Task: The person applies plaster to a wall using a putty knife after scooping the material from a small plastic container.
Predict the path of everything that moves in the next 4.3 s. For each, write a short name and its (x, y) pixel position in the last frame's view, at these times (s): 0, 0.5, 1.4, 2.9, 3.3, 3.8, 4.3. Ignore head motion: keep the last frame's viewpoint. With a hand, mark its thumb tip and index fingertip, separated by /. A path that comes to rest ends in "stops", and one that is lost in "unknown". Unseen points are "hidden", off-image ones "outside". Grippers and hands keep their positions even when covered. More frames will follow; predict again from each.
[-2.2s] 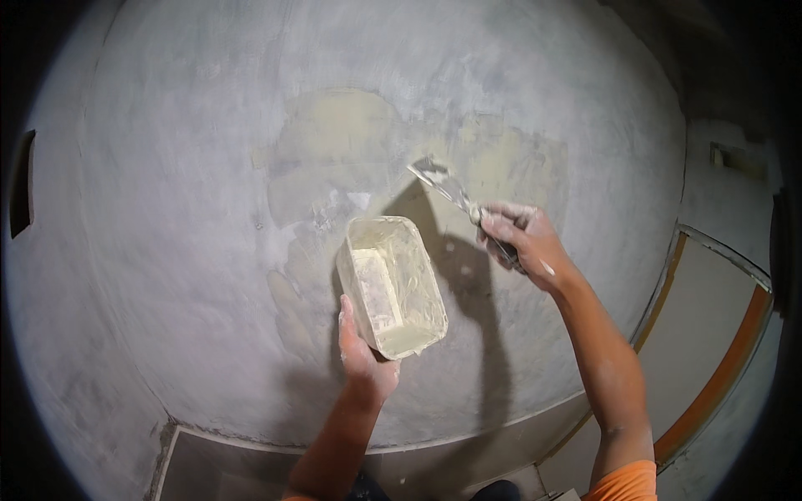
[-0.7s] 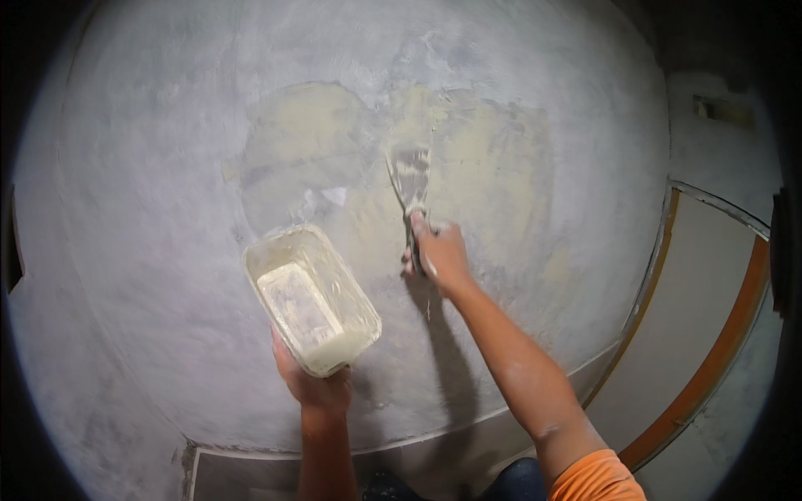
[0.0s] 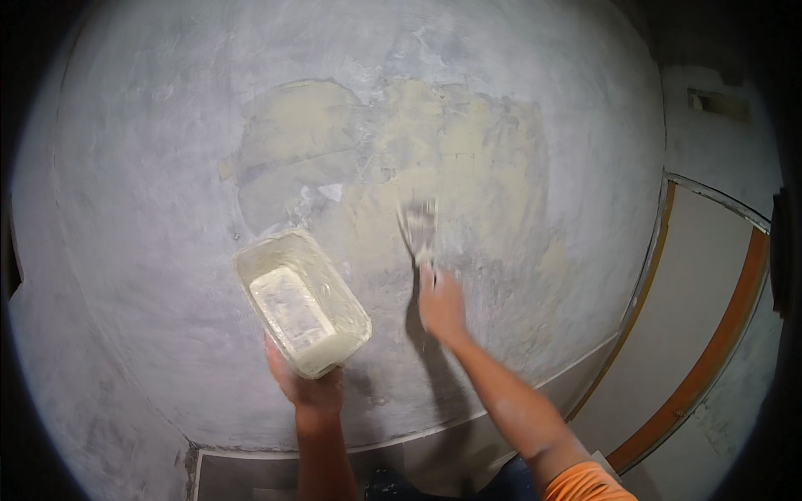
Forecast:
putty knife: (421, 245) (399, 116) (387, 176) (408, 337) (400, 124) (432, 212) (449, 185)
left hand: (285, 338)/(295, 306) (283, 326)/(298, 297) (273, 331)/(293, 299) (265, 332)/(290, 303) (275, 338)/(291, 310) (269, 336)/(291, 309) (272, 329)/(298, 305)
right hand: (426, 267)/(428, 277) (406, 135)/(406, 156) (384, 195)/(396, 219) (407, 351)/(417, 347) (399, 156)/(414, 163) (427, 231)/(443, 235) (448, 207)/(464, 212)

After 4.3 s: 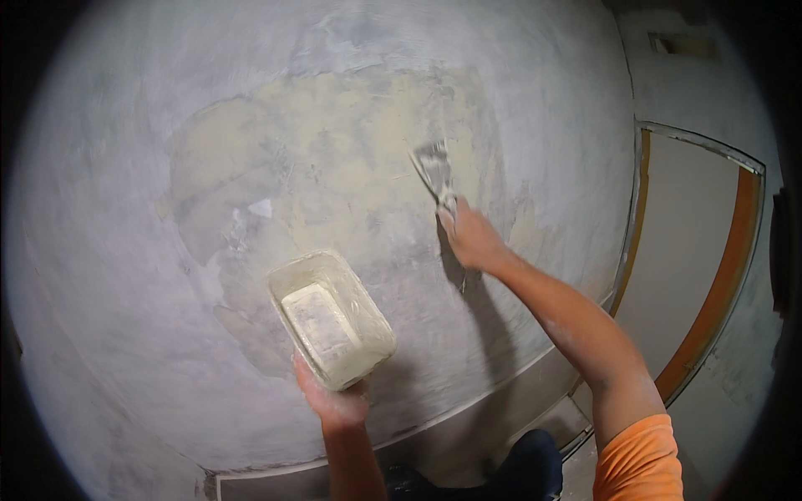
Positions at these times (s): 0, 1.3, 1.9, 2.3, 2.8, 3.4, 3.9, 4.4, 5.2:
small plastic plaster container: (331, 318) (334, 325) (337, 353) (368, 356) (303, 351) (206, 351) (178, 361) (183, 357) (149, 289)
putty knife: (442, 188) (427, 160) (448, 353) (434, 372) (437, 407) (281, 350) (210, 380) (228, 345) (188, 129)
left hand: (300, 348)/(319, 321) (323, 342)/(327, 326) (319, 373)/(330, 358) (334, 372)/(362, 359) (278, 379)/(299, 361) (172, 376)/(193, 361) (147, 380)/(170, 367) (159, 374)/(186, 360) (120, 321)/(149, 296)
right hand: (444, 210)/(459, 211) (422, 190)/(440, 189) (436, 371)/(440, 376) (442, 380)/(433, 397) (443, 429)/(449, 430) (323, 359)/(310, 340) (243, 370)/(241, 359) (245, 320)/(239, 312) (210, 178)/(197, 145)

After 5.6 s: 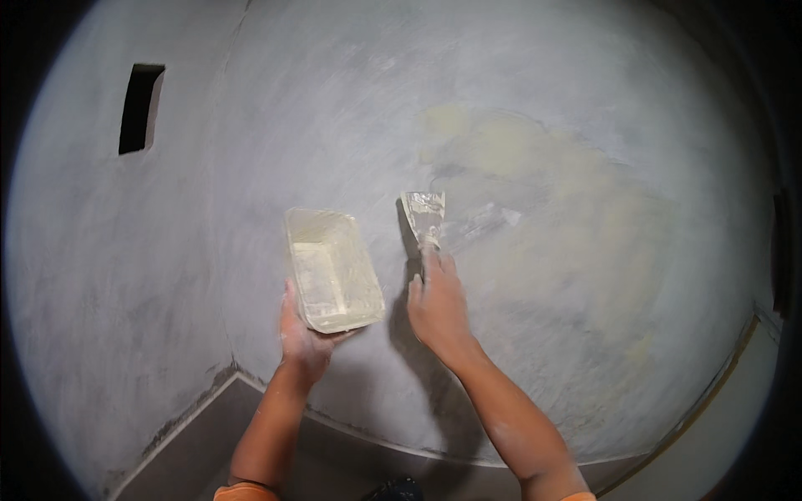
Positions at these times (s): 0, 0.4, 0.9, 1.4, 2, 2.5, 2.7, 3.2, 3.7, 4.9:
small plastic plaster container: (333, 271) (346, 373) (307, 448) (297, 465) (286, 464) (281, 448) (292, 434) (290, 432) (308, 430) (300, 413)
putty knife: (426, 230) (387, 368) hidden hidden hidden hidden (337, 464) (331, 462) (337, 420) (333, 407)
left hand: (294, 284)/(329, 272) (320, 395)/(333, 386) (282, 469)/(281, 468) outside/(286, 492) outside/(289, 495) outside/(284, 493) (285, 499)/(275, 487) (283, 496)/(272, 485) outside/(277, 489) (274, 489)/(267, 482)
right hand: (426, 284)/(433, 246) (370, 390)/(380, 376) (327, 459)/(329, 454) (315, 471)/(320, 470) (305, 468)/(310, 467) (302, 454)/(305, 453) (314, 444)/(315, 443) (309, 439)/(311, 439) (323, 429)/(331, 425) (319, 411)/(322, 412)

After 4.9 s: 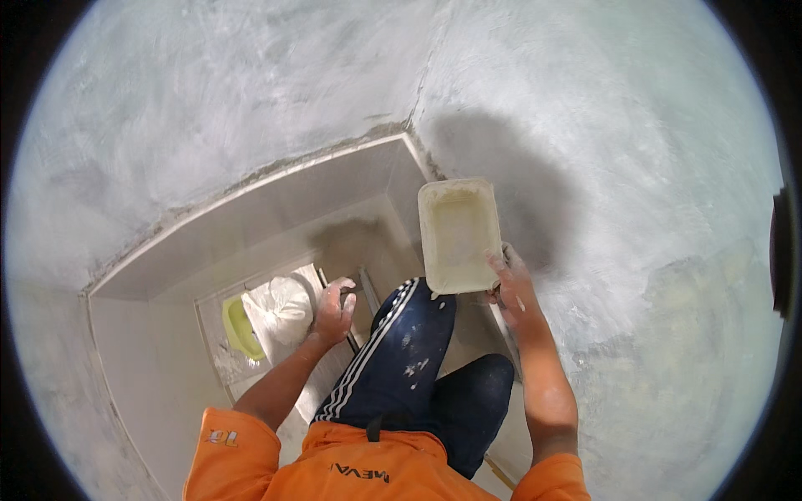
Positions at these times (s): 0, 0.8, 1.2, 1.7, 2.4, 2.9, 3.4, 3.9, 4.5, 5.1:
small plastic plaster container: (460, 235) (584, 172) (603, 146) (683, 118) (686, 115) (666, 136) (659, 166) (642, 180) (546, 209) (601, 160)
putty knife: (505, 258) (659, 155) (696, 168) hidden hidden hidden hidden (757, 294) (692, 331) (710, 308)
left hand: (355, 294)/(353, 281) (566, 204)/(585, 185) (553, 133)/(598, 148) (656, 94)/(676, 117) (650, 77)/(679, 102) (619, 105)/(642, 126) (620, 142)/(633, 141) (592, 156)/(624, 147) (488, 182)/(521, 170) (557, 134)/(582, 131)
right hand: (488, 252)/(485, 249) (658, 202)/(673, 168) (702, 198)/(676, 192) unknown

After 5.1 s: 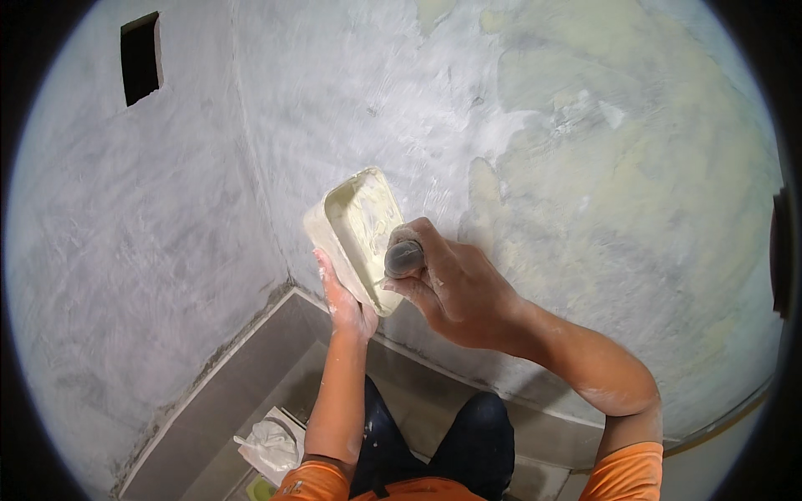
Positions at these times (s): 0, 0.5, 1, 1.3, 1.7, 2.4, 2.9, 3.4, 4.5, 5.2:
small plastic plaster container: (357, 238) (374, 215) (412, 214) (393, 235) (403, 255) (381, 241) (371, 241) (369, 227) (399, 244) (409, 245)
putty knife: (401, 262) (449, 194) (464, 67) (440, 54) (444, 141) (428, 140) (462, 102) outside (475, 97) (492, 134)
left hand: (313, 251)/(344, 229) (332, 228)/(366, 212) (362, 231)/(401, 220) (353, 257)/(388, 236) (367, 271)/(402, 255) (345, 263)/(382, 240) (330, 262)/(366, 239) (326, 245)/(364, 224) (358, 260)/(394, 239) (372, 262)/(403, 240)
right hand: (394, 284)/(398, 242) (455, 157)/(464, 155) (481, 115)/(487, 78) (442, 129)/(426, 110) (441, 205)/(430, 183) (424, 183)/(419, 163) (464, 171)/(454, 146) (442, 64)/(443, 48) (457, 182)/(459, 159) (463, 218)/(472, 199)

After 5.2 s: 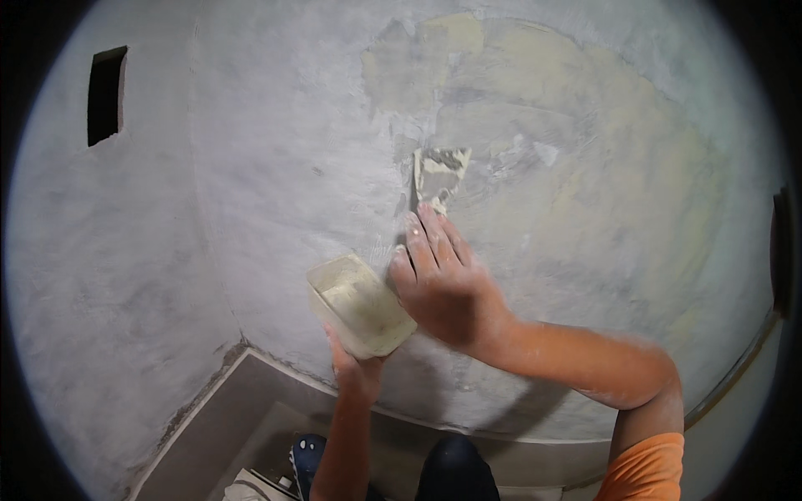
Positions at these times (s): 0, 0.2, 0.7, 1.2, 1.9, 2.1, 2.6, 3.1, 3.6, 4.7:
small plastic plaster container: (360, 304) (362, 306) (363, 310) (363, 356) (393, 346) (394, 349) (379, 339) (382, 338) (388, 341) (392, 346)
putty knife: (435, 190) (422, 259) (440, 237) (430, 347) (451, 369) (455, 376) (434, 397) (447, 361) (428, 374) (433, 375)
left hand: (324, 324)/(353, 299) (326, 327)/(354, 306) (325, 329)/(347, 311) (329, 363)/(350, 352) (381, 373)/(384, 354) (372, 371)/(382, 355) (359, 362)/(355, 346) (356, 361)/(371, 348) (368, 370)/(386, 354) (375, 375)/(369, 368)
right hand: (410, 277)/(418, 256) (426, 328)/(422, 309) (431, 304)/(430, 293) (441, 370)/(442, 347) (473, 394)/(481, 376) (477, 393)/(481, 382) (466, 402)/(458, 397) (458, 396)/(450, 372) (444, 401)/(444, 382) (460, 393)/(455, 381)

